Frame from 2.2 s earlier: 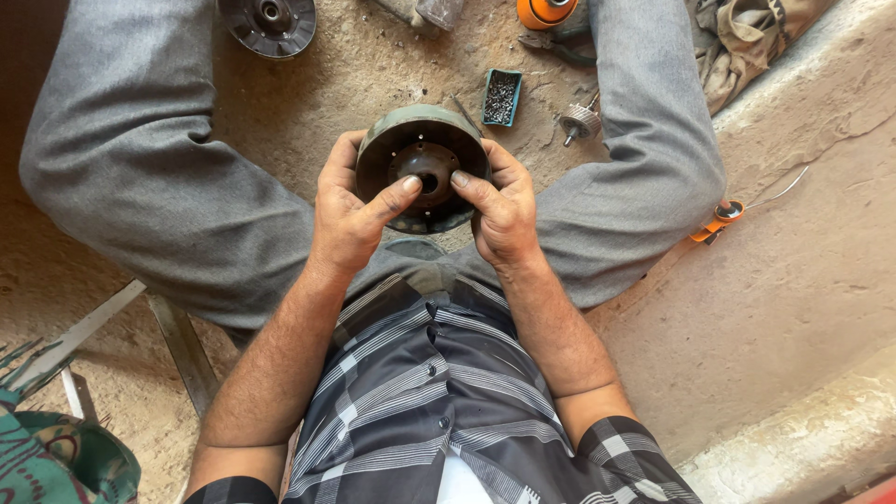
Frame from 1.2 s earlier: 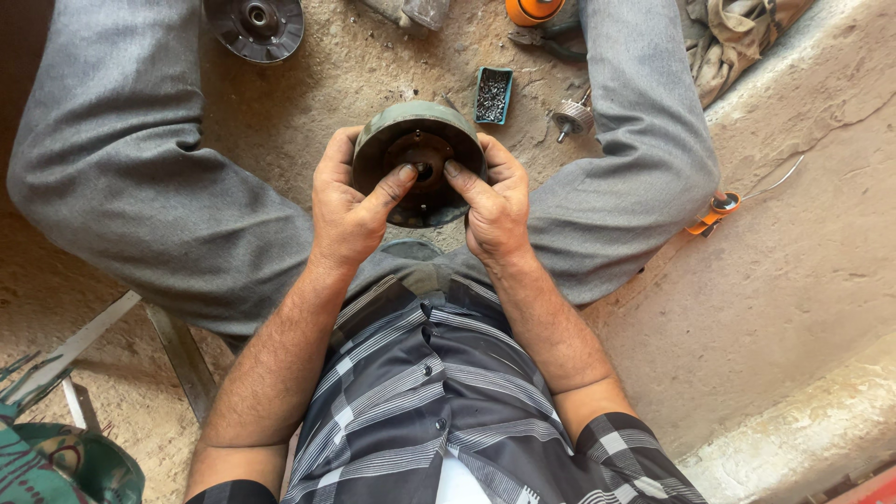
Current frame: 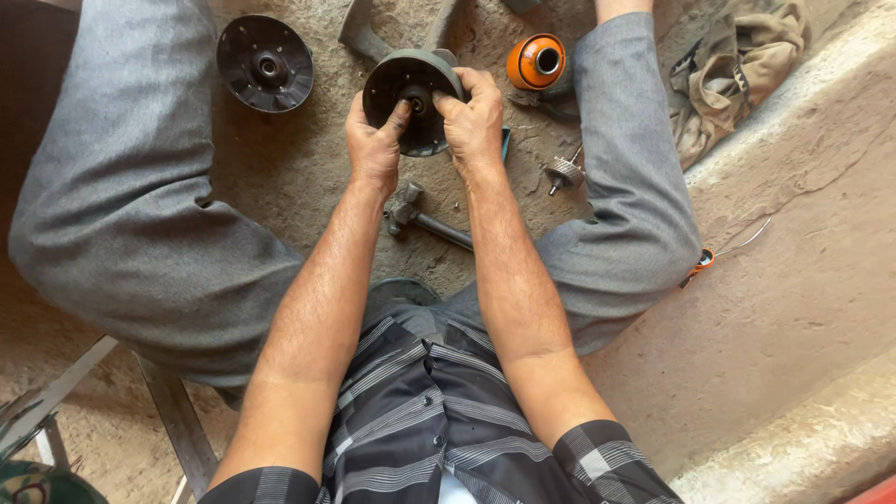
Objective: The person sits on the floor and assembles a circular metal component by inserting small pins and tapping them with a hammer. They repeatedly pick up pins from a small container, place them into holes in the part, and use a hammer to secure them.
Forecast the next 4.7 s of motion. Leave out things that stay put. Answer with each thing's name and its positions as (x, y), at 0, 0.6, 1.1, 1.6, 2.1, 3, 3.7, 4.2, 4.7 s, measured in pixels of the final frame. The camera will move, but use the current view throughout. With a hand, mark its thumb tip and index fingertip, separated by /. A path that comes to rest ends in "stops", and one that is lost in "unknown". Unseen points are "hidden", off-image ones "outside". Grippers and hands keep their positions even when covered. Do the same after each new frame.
grey-green round metal drum: (414, 104) (413, 98) (415, 90) (414, 90) (411, 87) (412, 89) (410, 83) (402, 82) (403, 91)
ball-peen hammer: (426, 223) (426, 223) (426, 223) (426, 223) (426, 223) (426, 223) (428, 212) (476, 171) (461, 117)
left hand: (408, 103)/(393, 87) (407, 96)/(384, 89) (410, 86)/(379, 75) (413, 86)/(377, 75) (411, 88)/(379, 67) (411, 86)/(378, 50) (408, 81)/(371, 46) (401, 84)/(366, 50) (405, 87)/(366, 54)
right hand: (436, 98)/(439, 79) (436, 95)/(460, 72) (439, 90)/(461, 69) (438, 89)/(458, 68) (433, 91)/(456, 70) (443, 100)/(467, 81) (437, 223)/(437, 205) (490, 195)/(496, 172) (462, 146)/(481, 130)

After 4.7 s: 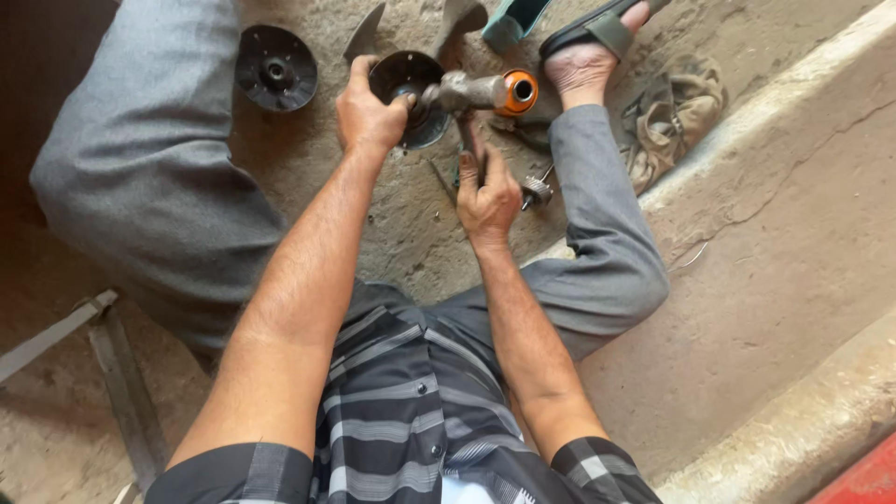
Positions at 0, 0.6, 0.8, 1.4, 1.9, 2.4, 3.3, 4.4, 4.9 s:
grey-green round metal drum: (409, 98) (411, 93) (410, 91) (414, 92) (414, 86) (412, 86) (416, 142) (464, 184) (452, 189)
ball-peen hammer: (469, 115) (469, 110) (466, 98) (498, 89) (493, 97) (490, 99) (435, 189) (451, 212) (451, 212)
left hand: (411, 94)/(380, 60) (410, 93)/(378, 53) (407, 89)/(377, 54) (411, 89)/(380, 54) (411, 84)/(378, 50) (411, 85)/(378, 51) (414, 142)/(402, 96) (446, 164)/(443, 157) (437, 168)/(436, 160)
right hand: (461, 148)/(478, 138) (462, 142)/(459, 144) (467, 132)/(462, 135) (484, 143)/(469, 150) (477, 155)/(469, 149) (476, 150)/(468, 148) (436, 208)/(452, 197) (488, 178)/(485, 165) (468, 181)/(470, 180)

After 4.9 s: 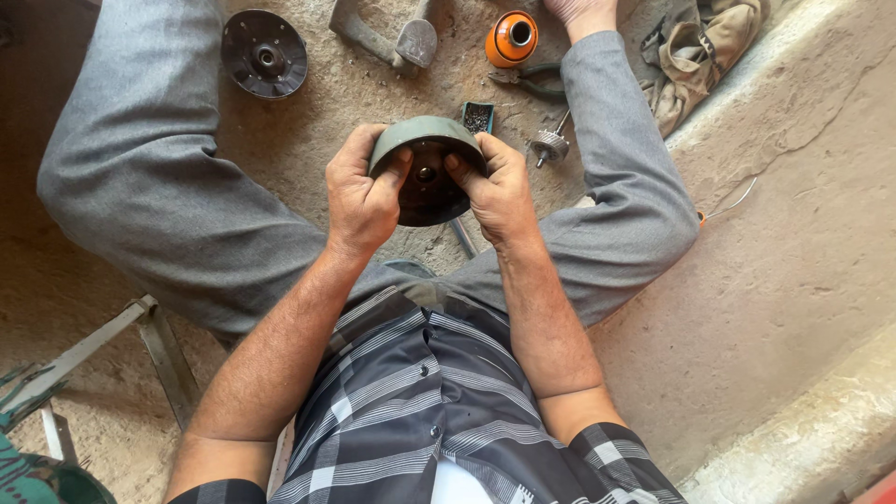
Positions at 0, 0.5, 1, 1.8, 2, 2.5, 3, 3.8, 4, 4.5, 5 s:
grey-green round metal drum: (427, 169) (424, 174) (415, 174) (388, 177) (390, 178) (385, 176) (383, 174) (334, 215) (292, 202) (372, 171) (373, 161)
small metal pin: hidden hidden hidden hidden hidden hidden (476, 119) (415, 135) hidden hidden hidden
left hand: (405, 150)/(402, 141) (401, 154)/(399, 145) (393, 152)/(395, 145) (369, 158)/(371, 149) (371, 159)/(373, 150) (368, 154)/(368, 150) (365, 154)/(365, 150) (309, 170)/(348, 179) (248, 186)/(309, 161) (353, 150)/(353, 139) (350, 141)/(348, 135)
right hand: (445, 158)/(448, 155) (442, 160)/(444, 159) (431, 160)/(430, 158) (473, 145)/(488, 135) (473, 142)/(489, 137) (479, 139)/(485, 134) (474, 121)/(477, 118) (422, 142)/(419, 130) (419, 176)/(427, 164) (474, 181)/(478, 180) (478, 180)/(483, 170)

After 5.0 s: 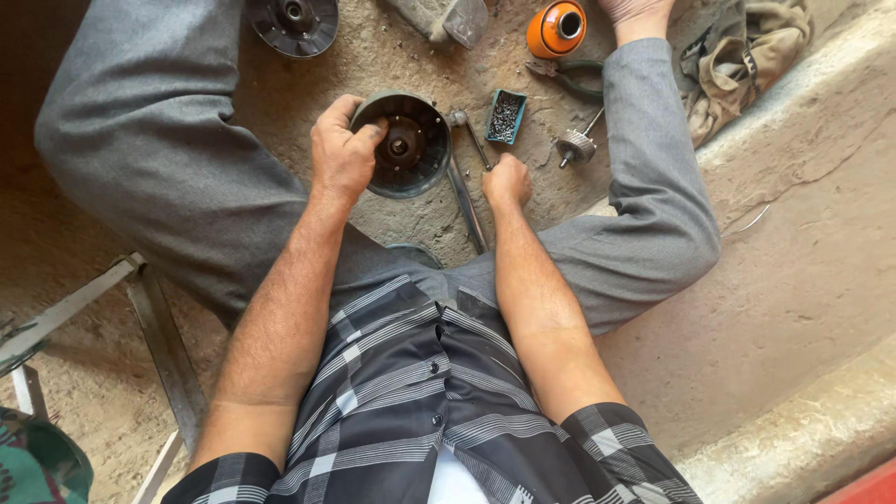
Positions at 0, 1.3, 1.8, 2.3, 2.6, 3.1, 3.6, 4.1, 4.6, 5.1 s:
grey-green round metal drum: (400, 144) (399, 140) (405, 143) (396, 139) (391, 142) (388, 138) (394, 143) (407, 154) (362, 191) (355, 198)
thin metal rod tool: (479, 147) (421, 167) hidden (419, 163) (494, 174) (555, 112) (529, 139) (533, 147) stops
small metal pin: hidden hidden hidden hidden hidden hidden hidden hidden (445, 148) (389, 174)
left hand: (380, 120)/(379, 114) (373, 119)/(372, 111) (378, 125)/(377, 117) (371, 117)/(373, 115) (371, 120)/(370, 114) (366, 121)/(365, 113) (371, 124)/(372, 115) (391, 132)/(391, 125) (346, 142)/(380, 151) (358, 147)/(378, 157)
right hand: (493, 175)/(500, 165) (423, 206)/(428, 197) (376, 206)/(387, 194) (455, 225)/(461, 215) (532, 176)/(532, 181) (552, 149)/(556, 154) (510, 178)/(521, 173) (465, 183)/(461, 178) (454, 161)/(453, 152) (397, 180)/(398, 168)

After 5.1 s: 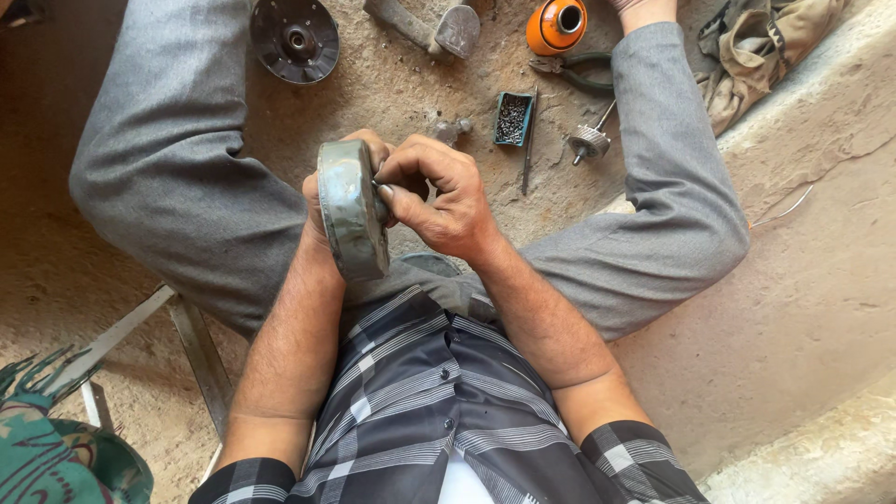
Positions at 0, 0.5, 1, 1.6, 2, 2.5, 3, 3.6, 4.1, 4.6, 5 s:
grey-green round metal drum: (353, 210) (340, 213) (344, 206) (374, 194) (346, 204) (336, 219) (365, 219) (376, 210) (432, 210) (446, 216) (443, 215)
small metal pin: (377, 185) (367, 184) (369, 176) (394, 165) (379, 178) (370, 195) (391, 195) hidden hidden hidden hidden
left hand: (348, 160)/(372, 167) (336, 165)/(359, 176) (333, 163)/(361, 166) (359, 155)/(381, 146) (340, 166)/(369, 164) (343, 185)/(374, 185) (348, 177)/(385, 170) (360, 170)/(395, 163) (429, 183)/(434, 171) (440, 186)/(442, 178) (438, 188)/(441, 178)
right hand: (385, 190)/(385, 178) (379, 188)/(374, 176) (377, 181)/(373, 171) (396, 169)/(390, 159) (387, 185)/(385, 167) (378, 200)/(393, 180) (393, 196)/(398, 171) (395, 195)/(401, 166) (458, 172)/(468, 153) (475, 176)/(476, 164) (477, 178)/(477, 162)

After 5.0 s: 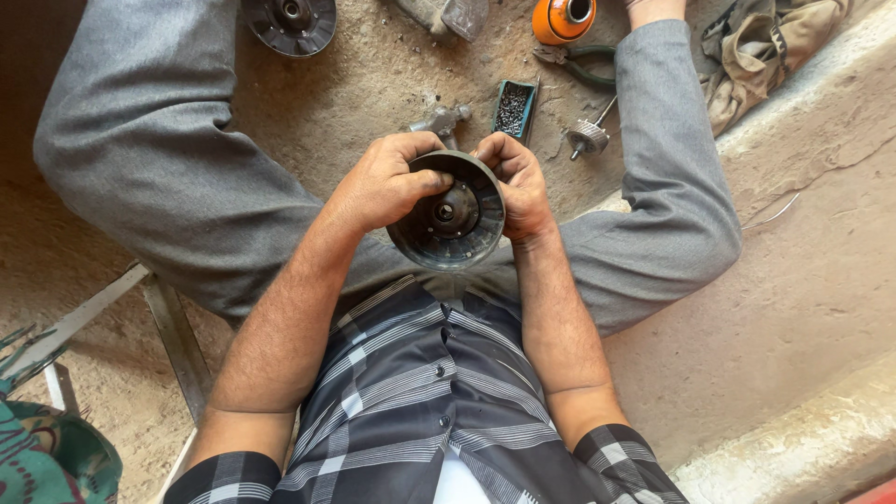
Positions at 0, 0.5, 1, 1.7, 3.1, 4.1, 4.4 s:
grey-green round metal drum: (445, 210) (437, 194) (448, 67) (439, 56) (433, 45) stops
ball-peen hammer: (447, 125) (447, 125) (447, 125) (447, 125) (450, 146) (459, 70) (490, 55)
left hand: (444, 182)/(445, 171) (430, 167)/(435, 151) (436, 38)/(437, 32) (432, 21)/(419, 19) (417, 15)/(401, 11) (412, 20)/outside (413, 17)/(395, 6)
right hand: (484, 175)/(483, 157) (508, 157)/(468, 137) (476, 51)/(468, 10) (463, 41)/(482, 16) (457, 171)/(472, 162) (473, 113)/(489, 64) (502, 117)/(528, 71)

